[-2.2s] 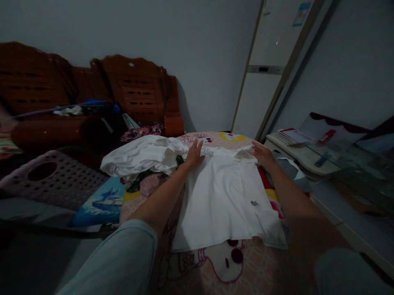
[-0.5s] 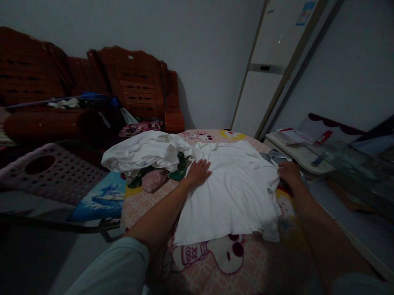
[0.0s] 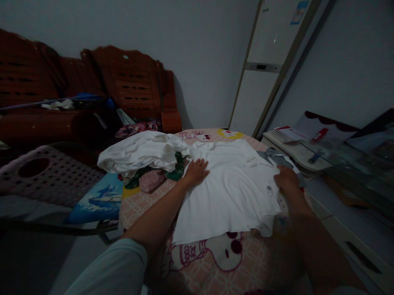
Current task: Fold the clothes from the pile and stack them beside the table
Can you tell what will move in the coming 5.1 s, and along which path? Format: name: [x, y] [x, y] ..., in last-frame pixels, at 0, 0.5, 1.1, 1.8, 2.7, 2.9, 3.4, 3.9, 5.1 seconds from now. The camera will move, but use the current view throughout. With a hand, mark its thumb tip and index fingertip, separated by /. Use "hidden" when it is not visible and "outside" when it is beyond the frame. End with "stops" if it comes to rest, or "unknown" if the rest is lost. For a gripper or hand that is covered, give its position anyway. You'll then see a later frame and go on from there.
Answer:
white T-shirt: [227, 189] [227, 189] [227, 189] [227, 186] [229, 185] [230, 187] [230, 186] [233, 189] [235, 188]
left hand: [208, 171]/[208, 163] [209, 172]/[208, 163] [213, 176]/[216, 168] [194, 166]/[198, 159] [194, 165]/[194, 158] [191, 165]/[189, 158] [187, 164]/[189, 159] [193, 165]/[194, 158] [190, 159]/[190, 150]
right hand: [279, 176]/[278, 167] [262, 160]/[266, 162] [260, 158]/[263, 154] [270, 194]/[275, 198] [222, 236]/[219, 223] [215, 234]/[213, 232] [208, 236]/[206, 236] [217, 185]/[216, 188] [184, 228]/[191, 227]

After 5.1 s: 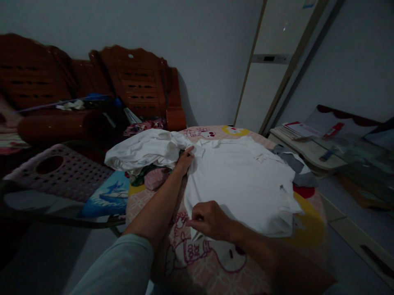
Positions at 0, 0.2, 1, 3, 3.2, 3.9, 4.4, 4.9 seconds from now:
white T-shirt: [239, 186] [241, 186] [252, 184] stops
left hand: [194, 157]/[194, 147] [195, 154]/[195, 147] [227, 152]/[227, 148] [239, 189]/[238, 172] [240, 189]/[238, 173] [240, 190]/[239, 174] [232, 178]/[232, 167] [233, 182]/[230, 168]
right hand: [187, 226]/[194, 225] [211, 218]/[200, 207] [243, 227]/[239, 227] unknown

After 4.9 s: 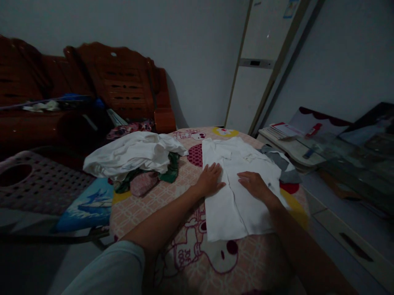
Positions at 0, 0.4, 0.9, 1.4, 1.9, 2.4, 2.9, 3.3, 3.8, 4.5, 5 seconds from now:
left hand: [224, 184]/[221, 169] [236, 200]/[237, 182] [227, 185]/[228, 174] [229, 188]/[228, 174] [234, 187]/[236, 176] [241, 199]/[247, 191] [246, 205]/[250, 191] [248, 203]/[254, 192] [230, 182]/[233, 179] [207, 170]/[206, 163] [207, 170]/[207, 165]
right hand: [240, 179]/[236, 176] [269, 184]/[268, 181] [238, 221]/[243, 222] [264, 190]/[265, 192] [274, 187]/[274, 187] [244, 173]/[241, 174] [244, 153]/[243, 155] [233, 135]/[232, 132] [231, 144]/[227, 141] [249, 210]/[254, 212] [263, 225]/[258, 226]

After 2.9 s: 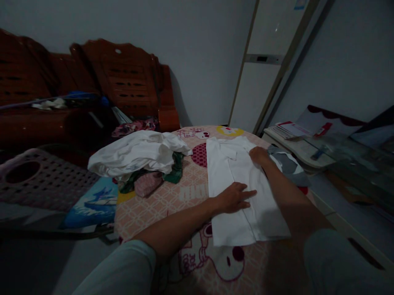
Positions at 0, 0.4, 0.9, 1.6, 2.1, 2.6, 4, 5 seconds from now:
white T-shirt: [243, 188] [241, 190] [241, 190] [241, 187] [241, 187] [243, 187] [237, 169] [227, 179]
left hand: [252, 208]/[256, 193] [254, 206]/[261, 194] [235, 183]/[238, 180] [211, 170]/[211, 163] [211, 170]/[212, 165] [230, 197]/[231, 199] [218, 169]/[225, 165] [208, 200]/[212, 202]
right hand: [250, 153]/[248, 156] [239, 135]/[237, 131] [236, 144]/[233, 141] [255, 214]/[260, 215] [270, 229]/[264, 230] [280, 208]/[282, 214] [275, 172]/[270, 168] [247, 208]/[241, 212]

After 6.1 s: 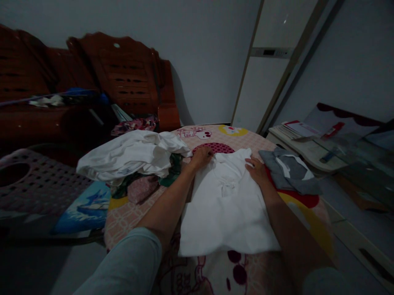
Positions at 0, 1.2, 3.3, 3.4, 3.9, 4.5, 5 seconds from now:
left hand: [210, 157]/[213, 156] [212, 162]/[204, 159] [198, 154]/[205, 153] [198, 154]/[205, 153] [200, 151]/[206, 151] [206, 149]/[207, 151] [201, 147]/[205, 148]

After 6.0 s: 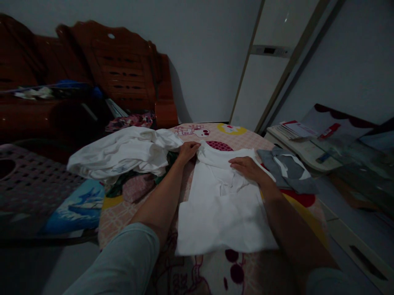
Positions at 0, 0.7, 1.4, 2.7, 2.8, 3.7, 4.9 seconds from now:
left hand: [198, 145]/[200, 146] [201, 149]/[203, 143] [201, 151]/[204, 145] [202, 151]/[204, 145] [202, 152]/[203, 145] [201, 152]/[204, 144] [229, 174]/[234, 165]
right hand: [234, 165]/[230, 165] [224, 173]/[224, 172] [215, 177]/[217, 173] [224, 171]/[227, 170] [226, 169]/[226, 167] [228, 165]/[230, 166] [242, 165]/[241, 161]

